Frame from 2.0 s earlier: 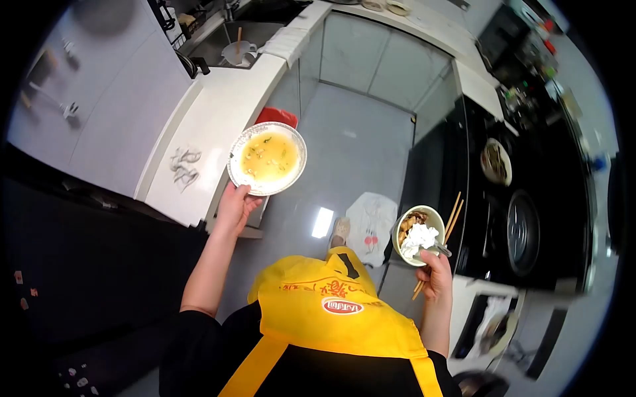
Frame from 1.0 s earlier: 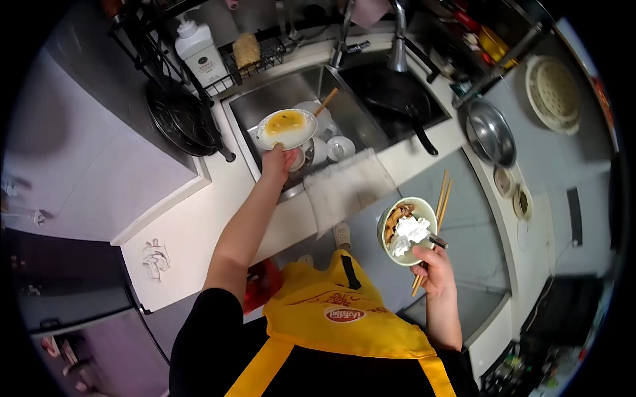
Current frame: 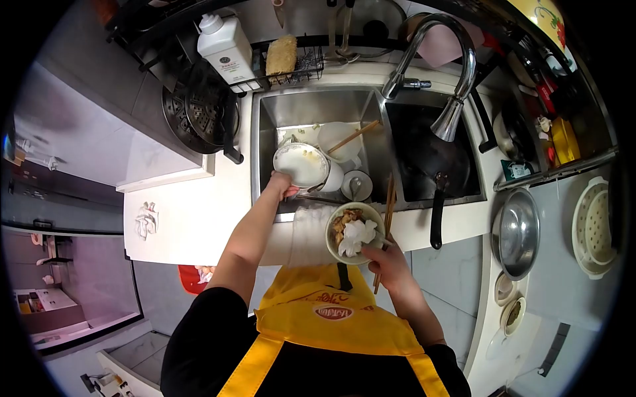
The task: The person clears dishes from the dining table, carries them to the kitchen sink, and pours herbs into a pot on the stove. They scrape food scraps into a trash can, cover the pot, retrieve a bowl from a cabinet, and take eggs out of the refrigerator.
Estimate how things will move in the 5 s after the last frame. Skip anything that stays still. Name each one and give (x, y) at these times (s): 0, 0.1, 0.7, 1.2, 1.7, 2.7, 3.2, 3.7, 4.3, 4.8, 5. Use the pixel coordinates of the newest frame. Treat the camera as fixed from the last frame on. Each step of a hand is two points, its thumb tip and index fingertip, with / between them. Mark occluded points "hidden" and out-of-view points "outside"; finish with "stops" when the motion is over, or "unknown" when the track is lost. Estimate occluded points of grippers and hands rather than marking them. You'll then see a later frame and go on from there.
small pale green bowl: (356, 232) (353, 233) (284, 228) (230, 300) (218, 287) (201, 287) (231, 262) (299, 176) (303, 179) (309, 175) (308, 176)
pair of wooden chopsticks: (385, 230) (382, 232) (305, 208) (206, 289) (204, 265) (216, 269) (301, 180) (340, 171) stops
short metal spoon: (382, 240) (378, 241) (309, 218) hidden hidden hidden (238, 255) (303, 172) (310, 177) (310, 177) (308, 172)
food scraps with crumpled white tissue: (354, 232) (351, 232) (279, 231) (223, 301) (213, 286) (226, 278) stops
left hand: (291, 176)/(283, 172) (294, 188)/(286, 184) (243, 245)/(250, 224) (202, 312)/(203, 302) (192, 292)/(190, 289) (183, 290)/(175, 288) (201, 272)/(209, 262) (295, 182)/(298, 179) (302, 178)/(303, 179) (295, 199)/(272, 183) (248, 254)/(231, 231)
right hand: (364, 251)/(369, 227) (359, 251)/(367, 228) (274, 244)/(279, 222) (204, 291)/(200, 285) (193, 280)/(194, 277) (210, 281)/(212, 278) (285, 211)/(292, 196) (356, 196)/(365, 179) (451, 279)/(404, 282) (302, 335)/(264, 350) (216, 377)/(201, 382)

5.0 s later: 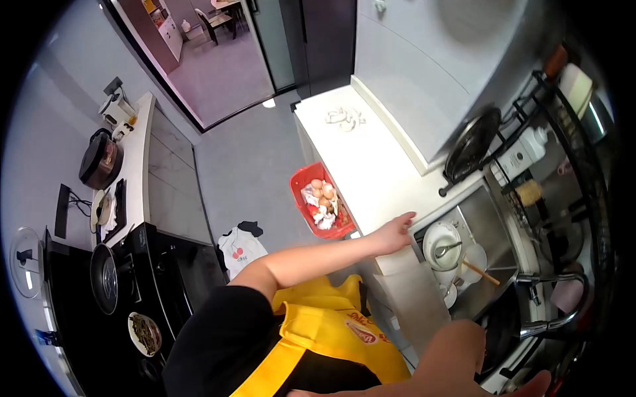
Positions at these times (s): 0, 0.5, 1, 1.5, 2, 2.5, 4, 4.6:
steel saucepan with black handle: (518, 383) (518, 383) (518, 383) (522, 385) (514, 363) (491, 353) (485, 265) (458, 258)
left hand: (410, 240)/(414, 214) (381, 230)/(381, 239) (463, 269)/(450, 279) (464, 288)/(466, 289) (487, 370)/(491, 367) (476, 373)/(474, 374) (470, 306)/(476, 306) (419, 289)/(429, 272)
right hand: (407, 290)/(363, 272) (443, 315)/(436, 300) outside/(503, 396) (521, 393)/(519, 391) outside/(487, 396) (538, 379)/(544, 371) (542, 296)/(541, 298) (529, 324)/(536, 319)

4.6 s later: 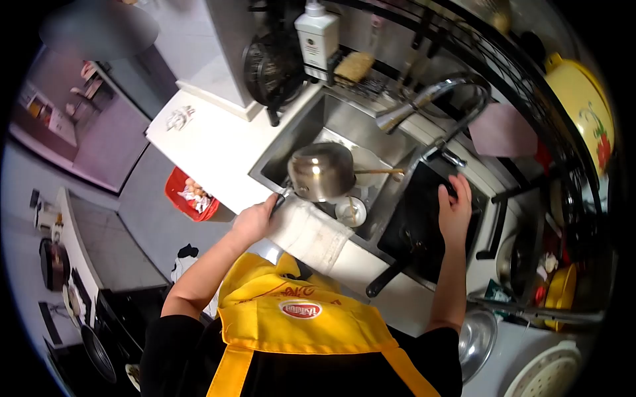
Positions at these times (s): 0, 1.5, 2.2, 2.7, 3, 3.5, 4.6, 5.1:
steel saucepan with black handle: (321, 171) (88, 209) (74, 261) (71, 291) (70, 296) (67, 296) (65, 299) (70, 305)
cream bowl of meat soup: hidden (48, 291) (53, 295) (56, 298) (59, 298) (52, 265) (60, 231) (60, 231)
metal soup ladle: hidden (48, 284) (56, 290) (61, 292) (62, 291) (54, 258) (61, 223) (61, 223)
left hand: (272, 217)/(273, 196) (104, 241)/(107, 233) (82, 262)/(83, 261) (72, 277)/(74, 279) (67, 274)/(70, 277) stops
right hand: (443, 188)/(451, 177) (124, 195)/(128, 189) (62, 232)/(63, 232) (64, 287)/(69, 289) (66, 289)/(69, 291) (57, 253)/(61, 256) (43, 235)/(40, 235) (75, 316)/(70, 308)

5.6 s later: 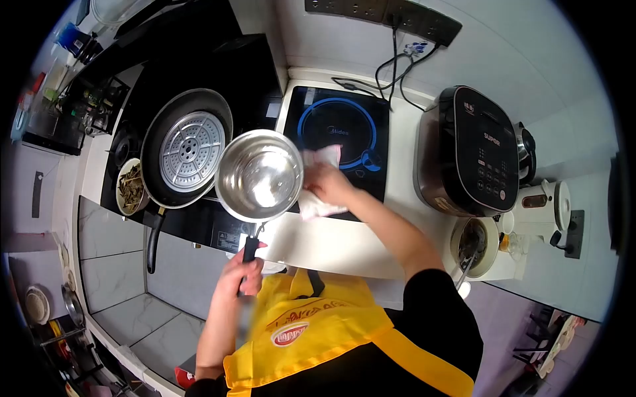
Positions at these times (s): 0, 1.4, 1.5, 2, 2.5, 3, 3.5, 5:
steel saucepan with black handle: (259, 176) (340, 129) stops
white cloth with pink trim: (321, 184) (404, 217) (398, 221) (406, 222) stops
white enamel bowl of herbs: (131, 187) (131, 187) (131, 187) (129, 189) (108, 199) (121, 183) (210, 135) (311, 76)
long-handled metal spoon: (247, 200) (247, 200) (247, 200) (247, 200) (246, 199) (256, 208) (340, 184) (342, 96)
left hand: (253, 263)/(262, 246) (167, 263)/(169, 259) (142, 241)/(146, 238) (128, 213)/(129, 203) (104, 229)/(110, 222) (109, 224)/(118, 212) (169, 176)/(182, 159) (273, 91)/(276, 49)
right hand: (312, 188)/(303, 185) (395, 234)/(398, 220) (382, 237)/(387, 224) (323, 282)/(332, 275) (245, 227)/(253, 219) (265, 232)/(265, 234) (366, 220)/(359, 217) (375, 94)/(373, 91)

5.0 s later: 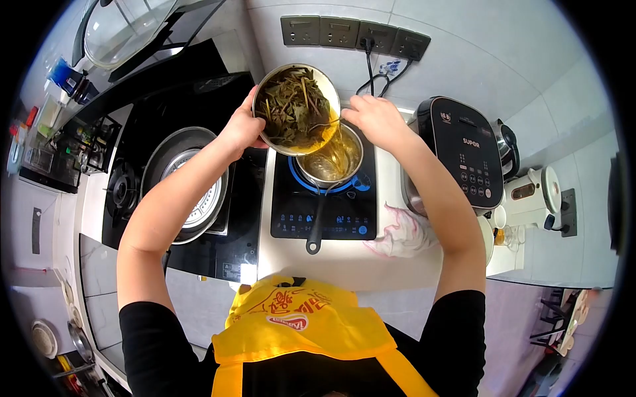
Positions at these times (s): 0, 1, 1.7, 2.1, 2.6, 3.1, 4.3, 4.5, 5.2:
white enamel bowl of herbs: (296, 109) (309, 108) (319, 105) (321, 102) (325, 102) (331, 107) (252, 165) (258, 198) (260, 257)
long-handled metal spoon: (326, 125) (331, 120) (338, 111) (339, 110) (343, 111) (343, 115) (279, 166) (299, 198) (284, 279)
left hand: (263, 128)/(262, 87) (272, 121)/(278, 79) (275, 120)/(291, 75) (274, 116)/(296, 73) (278, 119)/(307, 75) (287, 123)/(318, 80) (238, 205)/(239, 182) (240, 243)/(242, 217) (239, 290)/(239, 266)
right hand: (356, 120)/(354, 118) (357, 122)/(354, 118) (366, 118)/(360, 109) (367, 117)/(361, 107) (371, 121)/(365, 110) (370, 124)/(366, 115) (298, 197)/(294, 175) (365, 229)/(353, 194) (364, 223)/(381, 212)

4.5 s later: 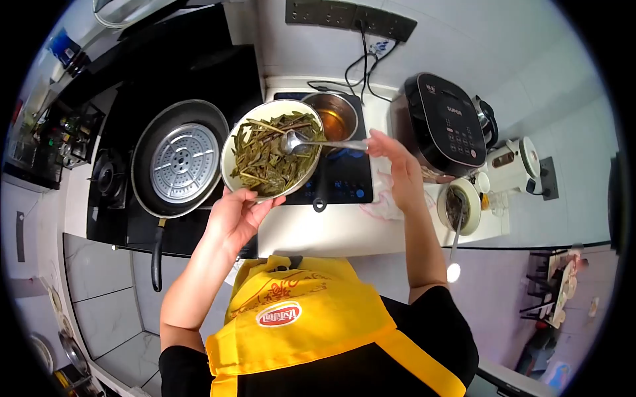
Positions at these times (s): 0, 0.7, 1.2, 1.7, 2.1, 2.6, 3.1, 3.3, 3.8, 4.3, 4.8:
white enamel bowl of herbs: (272, 150) (268, 217) (251, 229) (225, 263) (215, 342) outside outside outside outside outside outside
long-handled metal spoon: (318, 143) (292, 242) (254, 251) (234, 279) (211, 345) outside outside outside outside outside outside
left hand: (254, 196)/(252, 173) (248, 256)/(244, 232) (241, 268)/(227, 245) (239, 298)/(219, 290) (237, 356)/(226, 357) outside outside outside outside outside outside
right hand: (388, 157)/(371, 133) (361, 187)/(375, 177) (354, 205)/(361, 206) (248, 306)/(238, 298) (220, 344)/(215, 341) outside outside outside outside outside outside

